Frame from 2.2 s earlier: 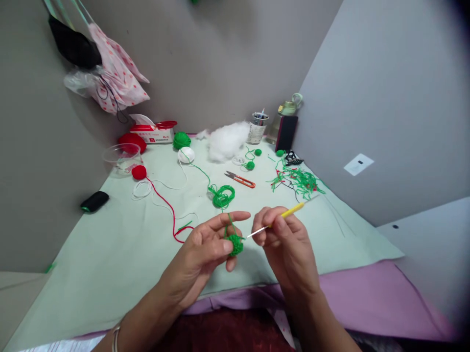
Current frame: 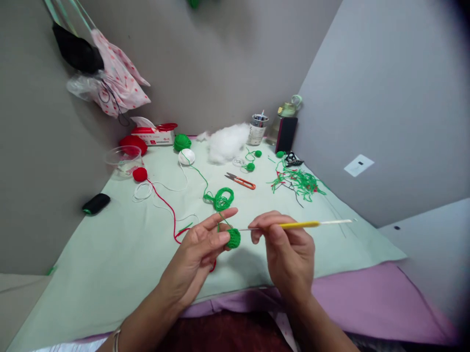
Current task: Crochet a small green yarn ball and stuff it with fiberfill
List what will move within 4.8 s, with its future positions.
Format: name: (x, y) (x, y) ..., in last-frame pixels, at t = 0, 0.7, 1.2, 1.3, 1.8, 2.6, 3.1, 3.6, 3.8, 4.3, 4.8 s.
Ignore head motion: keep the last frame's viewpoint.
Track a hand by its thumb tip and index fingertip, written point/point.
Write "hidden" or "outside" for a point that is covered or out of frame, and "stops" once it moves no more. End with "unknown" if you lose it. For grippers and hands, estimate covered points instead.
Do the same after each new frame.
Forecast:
yellow-handled crochet hook: (294, 225) (284, 230) (281, 216) (283, 217) (294, 267) (287, 227) (294, 237) (288, 226) (287, 226) (283, 222) (283, 273)
small green crochet piece: (233, 239) (242, 246) (233, 243) (233, 243) (233, 240) (235, 244) (230, 244) (233, 243) (234, 244) (233, 243) (230, 240)
left hand: (238, 230)/(238, 212) (240, 237)/(242, 213) (244, 246)/(239, 211) (244, 245)/(239, 211) (239, 236)/(233, 208) (239, 238)/(237, 208) (235, 239)/(232, 208) (234, 236)/(232, 206) (235, 236)/(230, 204) stops
right hand: (263, 226)/(249, 228) (261, 227)/(248, 232) (263, 218)/(250, 228) (263, 220)/(250, 229) (259, 251)/(242, 249) (260, 225)/(247, 226) (264, 234)/(249, 239) (261, 224)/(248, 228) (259, 225)/(248, 228) (258, 224)/(247, 228) (246, 250)/(234, 250)

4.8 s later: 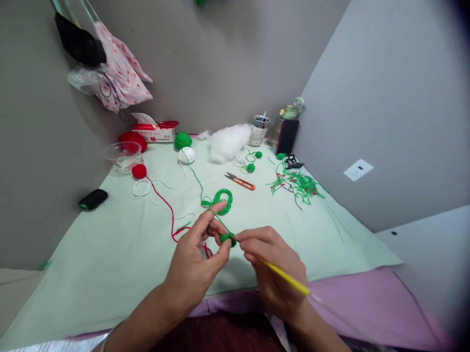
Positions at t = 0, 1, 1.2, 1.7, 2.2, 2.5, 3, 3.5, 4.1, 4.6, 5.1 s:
yellow-handled crochet hook: (283, 275) (272, 301) (264, 298) (284, 238) (278, 223) (284, 235) (281, 230) (288, 245) (279, 235) (275, 234) (286, 241)
small green crochet piece: (229, 240) (230, 238) (235, 237) (238, 243) (233, 249) (238, 243) (231, 241) (224, 238) (231, 242) (232, 243) (226, 241)
left hand: (232, 236)/(228, 204) (232, 238)/(232, 211) (239, 237)/(230, 208) (241, 239)/(240, 214) (239, 245)/(245, 214) (238, 238)/(240, 214) (241, 244)/(237, 209) (236, 239)/(230, 211) (238, 235)/(235, 209) (237, 234)/(236, 211) (232, 236)/(232, 214)
right hand: (246, 251)/(234, 250) (240, 253)/(227, 247) (240, 251)/(228, 245) (254, 233)/(246, 235) (262, 225)/(255, 227) (255, 232)/(246, 232) (253, 229)/(244, 233) (252, 239)/(239, 240) (245, 232)/(235, 232) (251, 228)/(241, 230) (253, 235)/(240, 236)

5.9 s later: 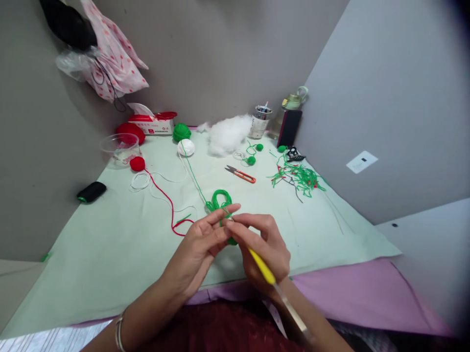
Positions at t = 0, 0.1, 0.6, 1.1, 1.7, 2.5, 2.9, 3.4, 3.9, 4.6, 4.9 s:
yellow-handled crochet hook: (261, 266) (290, 232) (277, 210) (287, 234) (290, 225) (284, 223) (280, 208) (281, 273) (293, 232) (283, 226) (275, 208)
small green crochet piece: (231, 238) (226, 229) (231, 233) (227, 232) (230, 232) (235, 233) (233, 236) (228, 233) (231, 236) (234, 234) (226, 237)
left hand: (238, 223)/(238, 205) (234, 220)/(237, 207) (234, 227)/(235, 203) (234, 230)/(233, 206) (234, 222)/(234, 202) (236, 227)/(237, 206) (238, 233)/(237, 210) (232, 234)/(233, 216) (234, 225)/(236, 206) (241, 227)/(240, 202) (230, 230)/(243, 208)
right hand: (241, 230)/(230, 224) (252, 224)/(242, 220) (257, 209)/(246, 216) (252, 229)/(238, 231) (260, 220)/(246, 224) (253, 219)/(242, 223) (262, 211)/(250, 222) (244, 242)/(230, 243) (261, 225)/(249, 228) (253, 220)/(243, 223) (261, 210)/(252, 219)

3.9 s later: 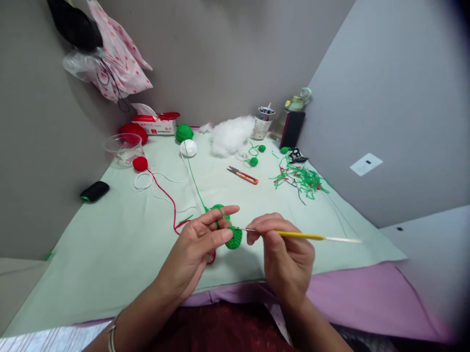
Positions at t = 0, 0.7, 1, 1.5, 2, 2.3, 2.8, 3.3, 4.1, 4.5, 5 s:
yellow-handled crochet hook: (298, 235) (287, 229) (279, 211) (283, 216) (278, 211) (285, 216) (285, 257) (284, 265) (286, 219) (283, 223) (282, 214)
small green crochet piece: (234, 238) (238, 236) (229, 239) (236, 234) (233, 237) (231, 235) (224, 233) (233, 233) (231, 237) (236, 236) (230, 238)
left hand: (238, 227)/(239, 208) (244, 229)/(243, 203) (234, 232)/(246, 210) (238, 229)/(239, 206) (239, 235)/(239, 208) (235, 235)/(238, 211) (235, 231)/(234, 228) (236, 224)/(237, 206) (236, 230)/(243, 204) (242, 233)/(242, 205) (235, 235)/(245, 208)
right hand: (265, 227)/(253, 230) (256, 222)/(247, 225) (264, 212)/(256, 221) (260, 216)/(250, 219) (264, 212)/(252, 221) (265, 219)/(251, 225) (250, 241)/(237, 242) (247, 237)/(237, 231) (263, 217)/(255, 221) (258, 220)/(250, 224) (265, 213)/(256, 221)

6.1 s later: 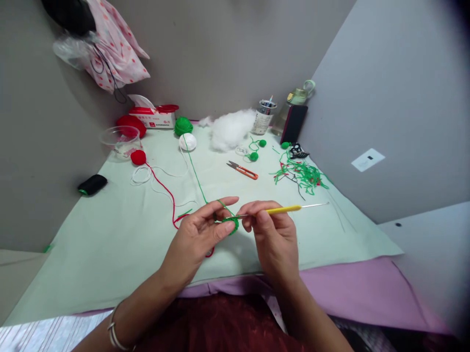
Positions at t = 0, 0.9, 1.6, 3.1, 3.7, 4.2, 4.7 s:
yellow-handled crochet hook: (281, 210) (282, 206) (295, 229) (301, 237) (300, 240) (287, 257) (290, 242)
small green crochet piece: (232, 225) (237, 231) (229, 228) (230, 225) (231, 226) (226, 225) (221, 227)
left hand: (236, 220)/(236, 199) (236, 225)/(238, 196) (232, 225)/(236, 201) (234, 224)/(234, 207) (234, 223)/(236, 212) (231, 224)/(234, 218) (233, 224)/(234, 202)
right hand: (257, 208)/(246, 213) (262, 206)/(252, 212) (257, 226)/(245, 228) (262, 228)/(248, 229) (260, 231)/(247, 232) (246, 238)/(233, 241) unknown

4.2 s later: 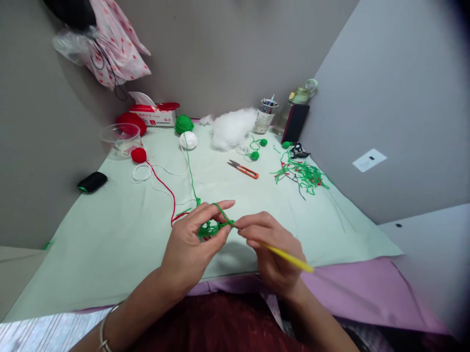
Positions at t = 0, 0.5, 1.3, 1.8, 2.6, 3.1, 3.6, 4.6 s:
yellow-handled crochet hook: (288, 257) (291, 242) (297, 220) (281, 244) (285, 207) (296, 245) (290, 219) (286, 212)
small green crochet piece: (226, 224) (222, 226) (227, 230) (235, 231) (232, 228) (227, 226) (237, 226) (237, 226)
left hand: (231, 223)/(234, 217) (234, 223)/(234, 201) (235, 227)/(237, 200) (239, 216)/(241, 202) (241, 232)/(243, 204) (240, 226)/(240, 204) (241, 220)/(239, 197) (236, 212)/(247, 201)

